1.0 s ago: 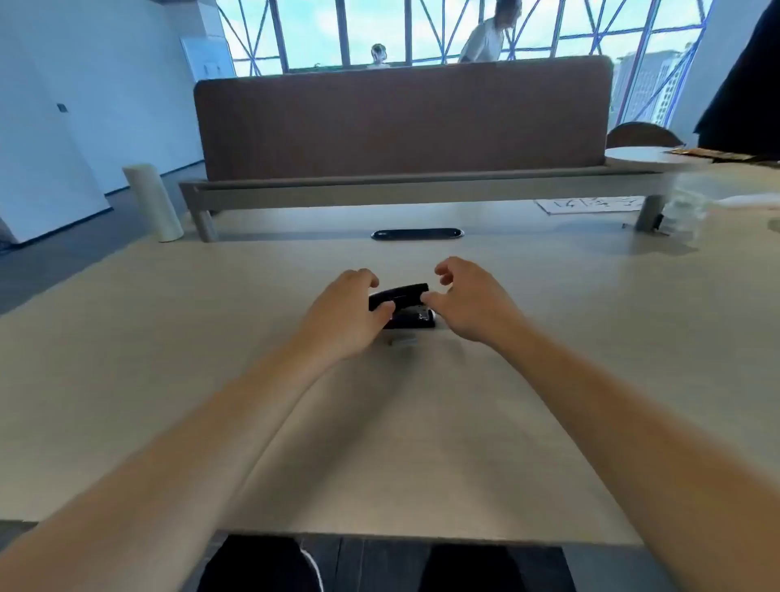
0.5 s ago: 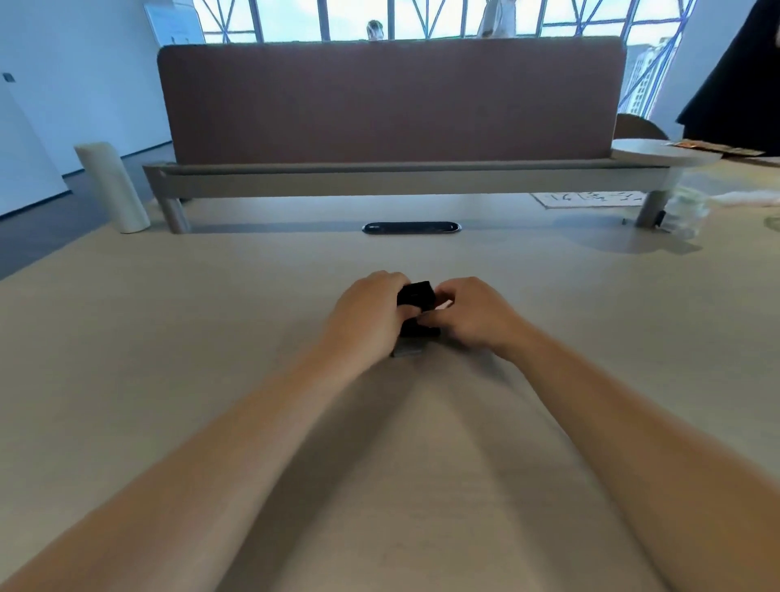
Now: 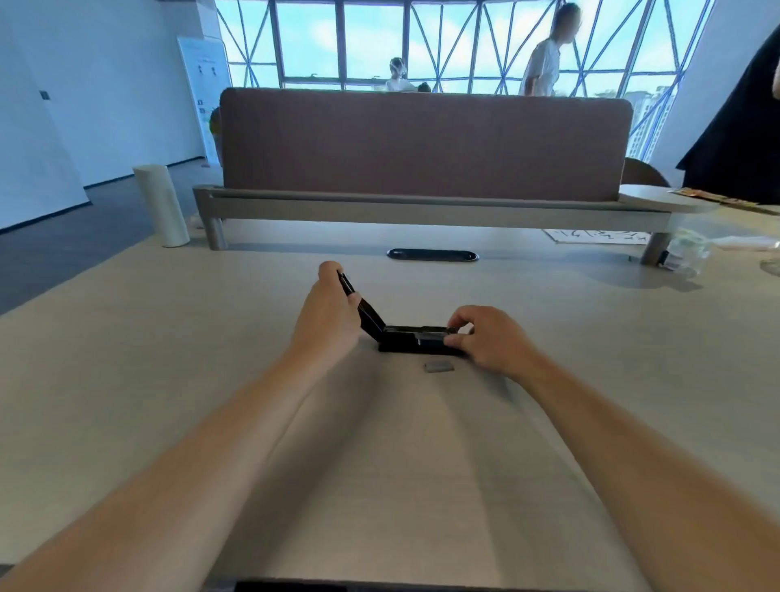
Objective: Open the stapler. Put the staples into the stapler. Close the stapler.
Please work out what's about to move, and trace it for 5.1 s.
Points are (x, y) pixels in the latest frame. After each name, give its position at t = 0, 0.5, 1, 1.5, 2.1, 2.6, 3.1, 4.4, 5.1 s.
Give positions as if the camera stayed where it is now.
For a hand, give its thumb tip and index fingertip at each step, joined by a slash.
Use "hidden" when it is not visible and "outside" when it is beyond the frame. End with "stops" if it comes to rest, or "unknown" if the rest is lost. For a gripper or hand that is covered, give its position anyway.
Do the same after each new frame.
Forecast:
black stapler: (408, 338) (408, 337) (431, 339) (431, 339) (431, 339) (431, 339) (431, 339) (435, 333) (448, 335)
silver strip of staples: (439, 366) (439, 366) (440, 360) (436, 348) (436, 325) (435, 330) (433, 328) hidden hidden
left hand: (352, 289)/(342, 270) (344, 311)/(326, 305) (432, 360)/(416, 350) (430, 342)/(426, 342) (427, 320)/(429, 312) (428, 321)/(429, 323) (423, 320)/(426, 312) (439, 298)/(444, 272) (439, 334)/(457, 313)
right hand: (445, 337)/(450, 333) (446, 334)/(448, 326) (450, 363)/(447, 354) (449, 348)/(447, 348) (449, 322)/(446, 323) (444, 323)/(442, 326) (445, 325)/(443, 327) (442, 340)/(444, 335) (444, 345)/(458, 348)

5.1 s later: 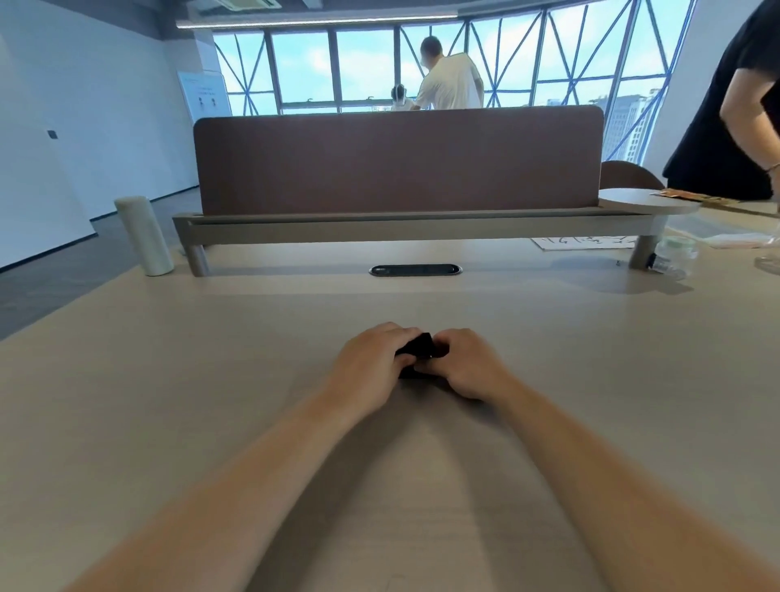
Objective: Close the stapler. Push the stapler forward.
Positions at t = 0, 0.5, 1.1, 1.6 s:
black stapler: (417, 355) (374, 371) (219, 307) (204, 284)
left hand: (410, 354)/(428, 331) (342, 379)/(341, 343) (185, 312)/(200, 311) (185, 289)/(191, 289)
right hand: (416, 364)/(432, 367) (394, 375)/(406, 376) (247, 312)/(254, 315) (228, 292)/(233, 291)

